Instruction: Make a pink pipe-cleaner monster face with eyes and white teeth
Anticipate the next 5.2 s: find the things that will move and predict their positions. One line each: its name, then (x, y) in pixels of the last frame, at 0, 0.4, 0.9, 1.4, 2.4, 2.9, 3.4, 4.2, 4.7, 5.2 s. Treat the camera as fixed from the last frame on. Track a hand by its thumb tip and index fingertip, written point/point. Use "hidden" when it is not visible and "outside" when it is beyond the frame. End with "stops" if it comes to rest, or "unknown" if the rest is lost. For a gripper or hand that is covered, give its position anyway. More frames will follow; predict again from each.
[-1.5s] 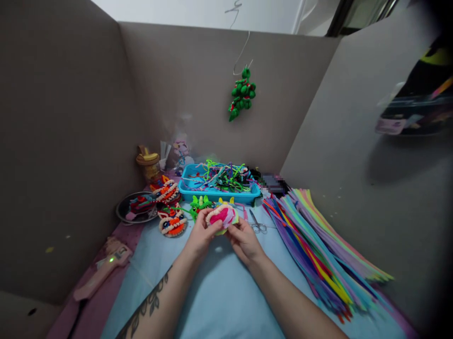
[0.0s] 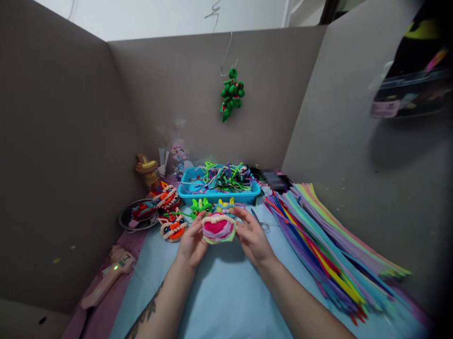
pink pipe-cleaner monster face: (219, 228) (223, 226) (224, 227) (230, 234) (222, 230) (219, 240) (217, 238) stops
left hand: (204, 221)/(205, 212) (209, 228)/(205, 210) (210, 232)/(204, 207) (227, 249)/(219, 212) (210, 222)/(210, 212) (207, 240)/(211, 225) (208, 243)/(213, 234) (206, 236)/(209, 238) (208, 233)/(210, 232) (207, 230)/(209, 225)
right hand: (235, 227)/(236, 209) (237, 226)/(242, 209) (237, 223)/(238, 213) (239, 222)/(240, 214) (231, 224)/(231, 222) (233, 235)/(230, 234) (224, 243)/(218, 235) (228, 232)/(221, 233) (228, 231)/(223, 227) (230, 233)/(225, 232)

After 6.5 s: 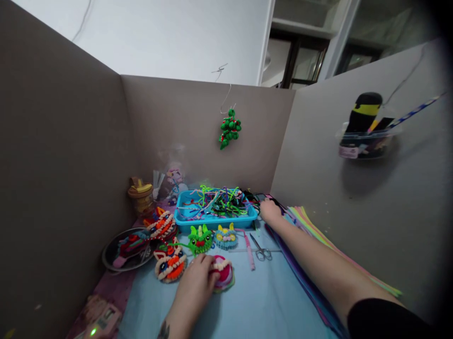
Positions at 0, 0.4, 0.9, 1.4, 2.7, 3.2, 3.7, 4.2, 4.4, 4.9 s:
pink pipe-cleaner monster face: (221, 273) (223, 274) (223, 272) (223, 274) (225, 274) (229, 272) (234, 268) stops
black pipe cleaner: hidden hidden hidden hidden (225, 226) (232, 299) (224, 267) stops
left hand: (214, 274)/(217, 266) (215, 274)/(219, 264) (217, 274)/(219, 265) (216, 279)/(221, 268) (222, 278)/(217, 251) (225, 261)/(223, 268) (222, 269)/(225, 272) (221, 269)/(222, 266) (221, 266)/(220, 267) (222, 265)/(224, 268)
right hand: (259, 210)/(261, 206) (279, 221)/(281, 220) (260, 238)/(256, 235) (210, 215)/(211, 211) (233, 208)/(232, 205) (221, 271)/(226, 262) (232, 270)/(224, 267) (231, 266)/(227, 270) (233, 262)/(229, 267) (233, 265)/(231, 271)

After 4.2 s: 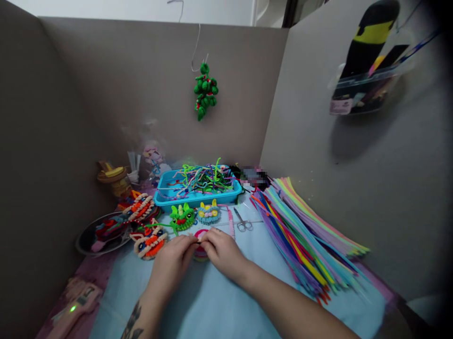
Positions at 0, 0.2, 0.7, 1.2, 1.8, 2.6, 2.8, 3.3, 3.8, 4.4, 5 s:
black pipe cleaner: (197, 242) (197, 240) (197, 242) (208, 242) (203, 243) (208, 242) (196, 246) (198, 242) stops
left hand: (195, 246)/(197, 243) (194, 244)/(194, 245) (193, 244)/(197, 245) (204, 248)/(208, 251) (197, 246)/(201, 249) (204, 248)/(209, 252) (198, 244)/(200, 249) (198, 243)/(199, 247) (195, 243)/(195, 250) (193, 242)/(195, 248) (197, 247)/(202, 253)
right hand: (205, 242)/(200, 246) (207, 238)/(203, 243) (207, 241)/(204, 247) (207, 234)/(210, 239) (212, 238)/(205, 241) (209, 233)/(210, 239) (205, 238)/(207, 240) (205, 240)/(206, 243) (206, 243)/(207, 247) (206, 239)/(203, 234) (210, 245)/(205, 252)

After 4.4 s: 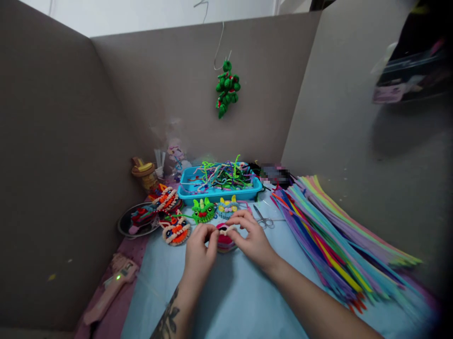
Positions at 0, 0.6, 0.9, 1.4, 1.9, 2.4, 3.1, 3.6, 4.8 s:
black pipe cleaner: (219, 232) (221, 232) (222, 233) (223, 233) (225, 231) (229, 232) (224, 233) stops
left hand: (216, 231)/(218, 237) (220, 237)/(224, 242) (221, 238)/(225, 244) (226, 234)/(227, 234) (219, 235)/(224, 237) (228, 238)/(229, 240) (220, 236)/(224, 239) (221, 237)/(222, 244) (225, 239)/(225, 244)
right hand: (228, 230)/(225, 225) (231, 236)/(227, 242) (232, 236)/(227, 242) (231, 222)/(233, 230) (234, 230)/(227, 230) (229, 228)/(233, 233) (231, 233)/(224, 232) (233, 230)/(230, 232) (229, 233)/(227, 237)

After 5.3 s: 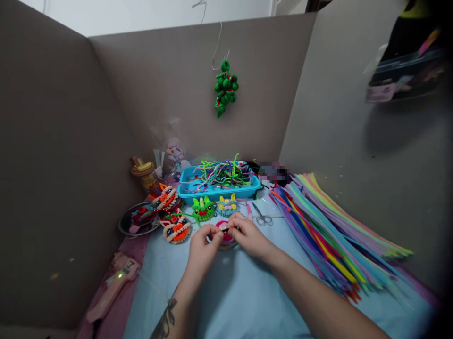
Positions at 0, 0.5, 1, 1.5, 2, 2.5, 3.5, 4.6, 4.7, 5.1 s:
black pipe cleaner: (224, 232) (231, 227) (225, 241) (225, 228) (224, 228) (224, 229) (224, 230) (224, 230) (224, 230) (209, 222)
left hand: (222, 233)/(221, 238) (236, 235)/(235, 240) (224, 226)/(228, 225) (225, 230)/(222, 232) (220, 232)/(224, 225) (221, 232)/(225, 229) (222, 231)/(224, 232) (221, 230)/(223, 235) (220, 229)/(222, 235) (206, 222)/(208, 228)
right hand: (229, 230)/(230, 235) (230, 219)/(234, 226) (230, 222)/(234, 229) (228, 229)/(231, 234) (226, 228)/(230, 233) (225, 230)/(229, 236) (228, 227)/(230, 233) (227, 229)/(229, 237) (228, 226)/(228, 234) (264, 215)/(269, 219)

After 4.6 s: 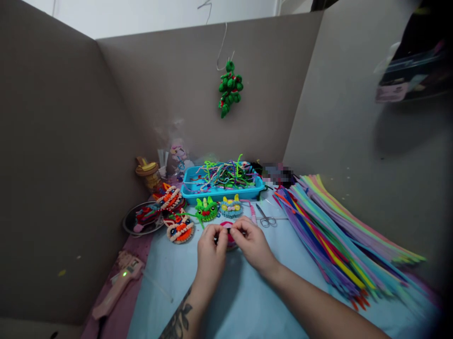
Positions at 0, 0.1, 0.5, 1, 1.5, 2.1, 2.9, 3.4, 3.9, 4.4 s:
black pipe cleaner: (227, 231) (228, 231) (212, 222) (232, 237) (216, 225) (227, 232) (231, 240) (232, 238) (217, 219) (219, 225)
small metal scissors: (266, 218) (266, 218) (264, 215) (265, 213) (254, 206) (235, 231) (245, 226) (247, 224) (236, 227) (228, 248)
left hand: (224, 230)/(226, 236) (224, 229)/(226, 235) (209, 222)/(212, 228) (228, 236)/(231, 242) (213, 225)/(215, 229) (226, 233)/(229, 241) (233, 232)/(234, 236) (234, 232)/(235, 234) (216, 225)/(214, 227) (213, 228)/(217, 231)
right hand: (231, 230)/(232, 238) (231, 227)/(232, 235) (268, 216)/(273, 221) (269, 217)/(273, 221) (248, 219)/(248, 216) (231, 235)/(242, 234) (235, 227)/(243, 227) (235, 227)/(244, 228) (227, 242)/(228, 242) (231, 270)/(230, 276)

